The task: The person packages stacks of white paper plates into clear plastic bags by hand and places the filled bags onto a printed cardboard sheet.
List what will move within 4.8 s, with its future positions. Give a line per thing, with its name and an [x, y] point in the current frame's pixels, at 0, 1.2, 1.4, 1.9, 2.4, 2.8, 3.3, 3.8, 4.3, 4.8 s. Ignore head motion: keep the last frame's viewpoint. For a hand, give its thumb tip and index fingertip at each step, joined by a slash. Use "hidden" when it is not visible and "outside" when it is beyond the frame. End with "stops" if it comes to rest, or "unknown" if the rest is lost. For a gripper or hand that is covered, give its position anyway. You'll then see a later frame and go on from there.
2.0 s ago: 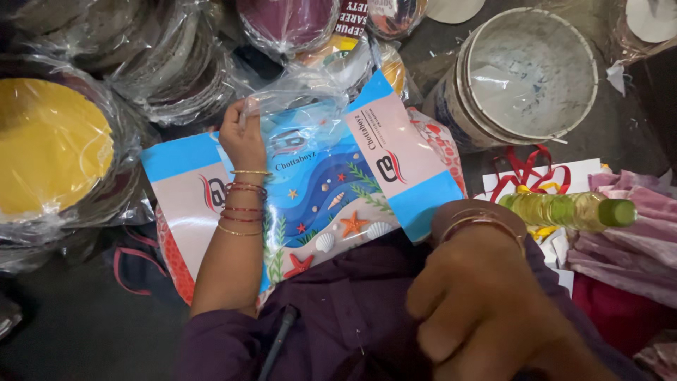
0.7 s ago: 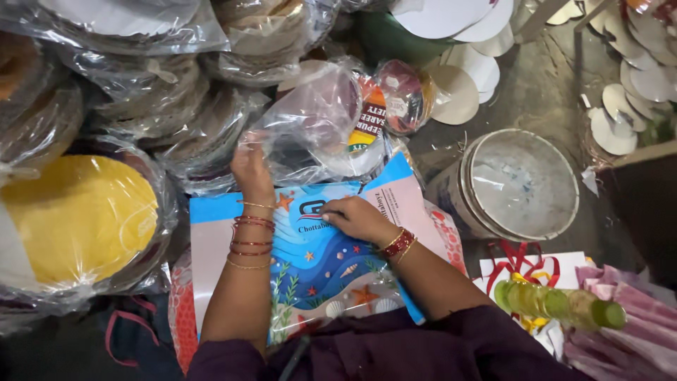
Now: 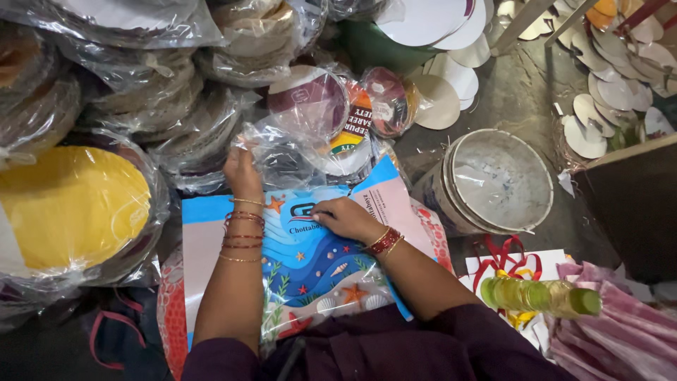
clear plastic bag: [288, 143] [285, 145] [288, 146] [285, 149] [288, 153] [290, 150] [288, 156] [279, 152] [282, 154] [294, 156]
left hand: [245, 144]/[255, 145] [245, 148]/[255, 149] [247, 149]/[257, 157] [248, 146]/[256, 147] [250, 152]/[258, 148] [252, 151]/[259, 148] [251, 153]/[257, 148] [234, 153]/[246, 160] [243, 153]/[251, 156] [255, 151]/[263, 154]
right hand: [316, 219]/[313, 214] [313, 220]/[309, 214] [313, 220]/[308, 215] [324, 219]/[317, 207] [373, 364]/[401, 347] [393, 360]/[416, 350] [391, 347]/[431, 343] [327, 214]/[335, 200] [326, 222]/[326, 212] [328, 217]/[327, 211]

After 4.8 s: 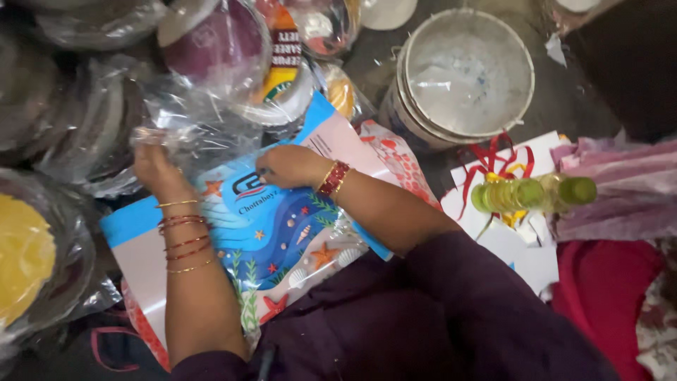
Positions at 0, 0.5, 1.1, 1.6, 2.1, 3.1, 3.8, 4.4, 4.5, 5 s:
clear plastic bag: [201, 127] [203, 127] [204, 126] [202, 129] [208, 121] [230, 110] [234, 116] [204, 132] [211, 144] [178, 129]
stack of white paper plates: hidden hidden hidden hidden hidden hidden hidden [324, 228] [306, 219] [280, 131]
left hand: [150, 136]/[163, 136] [154, 140]/[164, 139] [157, 139]/[164, 136] [155, 140]/[164, 138] [162, 134]/[175, 139] [165, 114]/[179, 107] [174, 114]/[185, 107] [197, 119]/[161, 101] [210, 125]/[162, 96] [205, 134]/[198, 129]
right hand: [264, 182]/[263, 176] [261, 186]/[262, 180] [261, 187]/[261, 180] [261, 187]/[259, 179] [262, 184]/[260, 177] outside outside [300, 181]/[260, 135] [279, 185]/[246, 147] [293, 121]/[284, 109]

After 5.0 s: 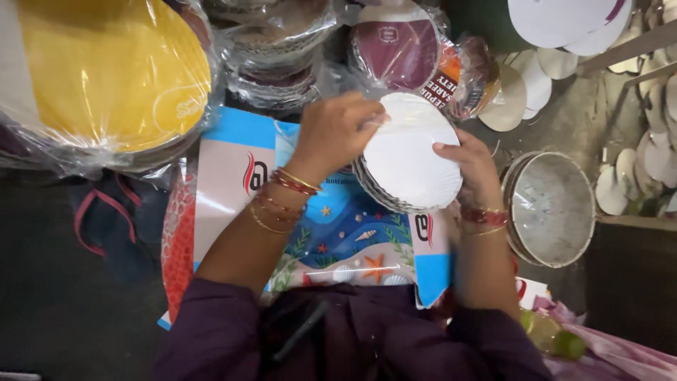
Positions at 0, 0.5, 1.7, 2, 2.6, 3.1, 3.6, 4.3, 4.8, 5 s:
clear plastic bag: [365, 101] [414, 93] [397, 155] [345, 127] [358, 142] [395, 142] [400, 146] [417, 148] [432, 187] [377, 154]
stack of white paper plates: [410, 150] [433, 125] [391, 168] [344, 133] [359, 148] [396, 145] [400, 146] [395, 146] [425, 193] [356, 153]
left hand: [383, 119]/[380, 111] [389, 137]/[385, 130] [397, 180]/[395, 161] [363, 110]/[357, 108] [376, 165]/[379, 116] [358, 125]/[351, 129] [376, 111]/[373, 118] [371, 131]/[356, 158] [428, 177]/[424, 194] [413, 181]/[408, 181]
right hand: [432, 151]/[425, 135] [459, 144]/[469, 121] [427, 137]/[416, 127] [399, 147]/[396, 129] [392, 152]/[385, 141] [437, 147]/[430, 131] [446, 141]/[429, 136] [493, 168]/[490, 170] [465, 176]/[457, 173] [446, 152]/[440, 157]

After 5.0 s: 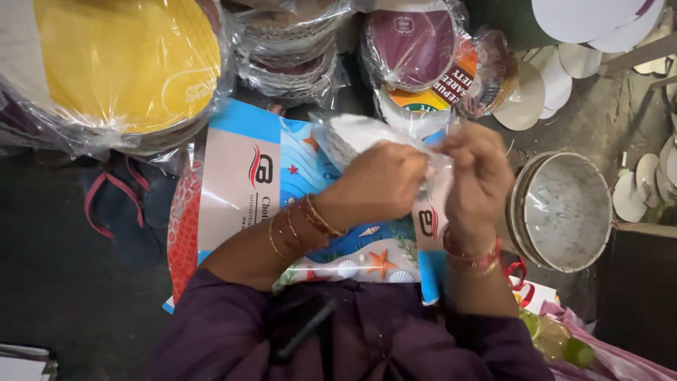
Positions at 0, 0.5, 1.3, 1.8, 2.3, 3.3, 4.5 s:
clear plastic bag: [386, 148] [384, 133] [394, 154] [397, 132] [405, 135] [432, 152] [415, 143]
stack of white paper plates: [365, 146] [369, 133] [389, 159] [389, 132] [400, 134] [432, 152] [415, 141]
left hand: [422, 178]/[416, 178] [409, 147]/[395, 152] [399, 143]/[392, 141] [400, 136]/[397, 138] [409, 143]/[404, 145] [430, 197]/[423, 186] [401, 158]/[402, 150]
right hand: [459, 150]/[452, 155] [429, 117]/[425, 120] [398, 164]/[410, 129] [393, 153]/[409, 139] [412, 147]/[419, 147] [447, 186]/[439, 175] [428, 150]/[427, 136]

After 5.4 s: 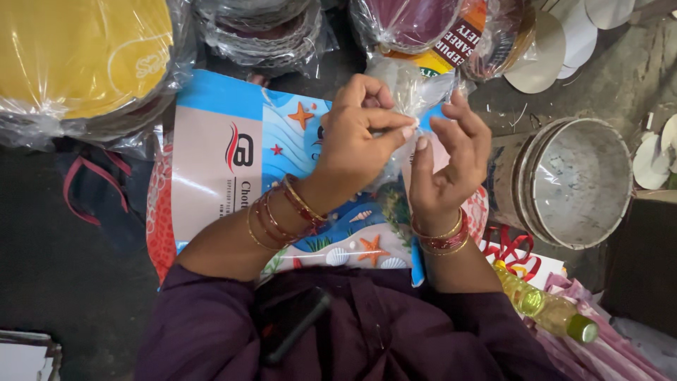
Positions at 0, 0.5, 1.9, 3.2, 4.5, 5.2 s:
clear plastic bag: [397, 111] [375, 119] hidden [455, 49] stops
stack of white paper plates: [394, 116] [373, 125] hidden [456, 49] stops
clear plastic bag: hidden hidden hidden [429, 91] [406, 129] [433, 89]
left hand: [410, 133]/[413, 118] [377, 88]/[379, 77] [348, 98]/[340, 83] [359, 80]/[365, 66] [390, 145]/[380, 126] [354, 79]/[343, 60]
right hand: [429, 135]/[430, 126] [412, 112]/[410, 106] [527, 173]/[536, 163] [507, 84]/[491, 80] [426, 130]/[451, 80] [528, 107]/[543, 108]

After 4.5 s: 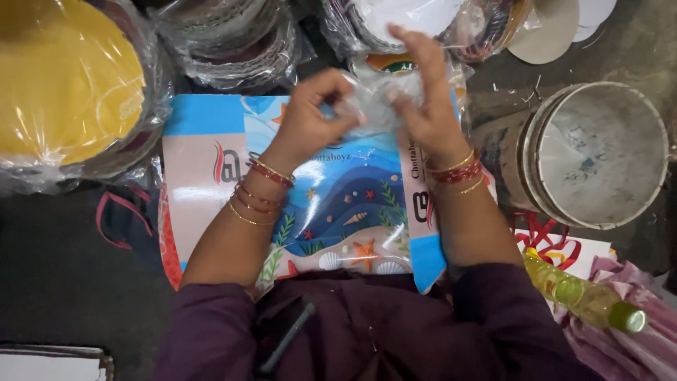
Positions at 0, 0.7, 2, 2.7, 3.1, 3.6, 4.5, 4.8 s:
clear plastic bag: [372, 101] [391, 56] [387, 47] [370, 53] [322, 49] [388, 80] [437, 88] [404, 76]
left hand: [362, 120]/[349, 103] [315, 61]/[302, 44] [345, 76]/[314, 42] [326, 69]/[328, 65] [352, 94]/[356, 85] [406, 145]/[416, 137] [384, 143]/[383, 102] [347, 85]/[350, 81]
right hand: [392, 98]/[403, 42] [490, 57]/[506, 54] [468, 46]/[463, 32] [428, 65]/[419, 54] [358, 120]/[350, 114] [360, 96]/[373, 46] [419, 77]/[428, 56] [386, 77]/[397, 38]

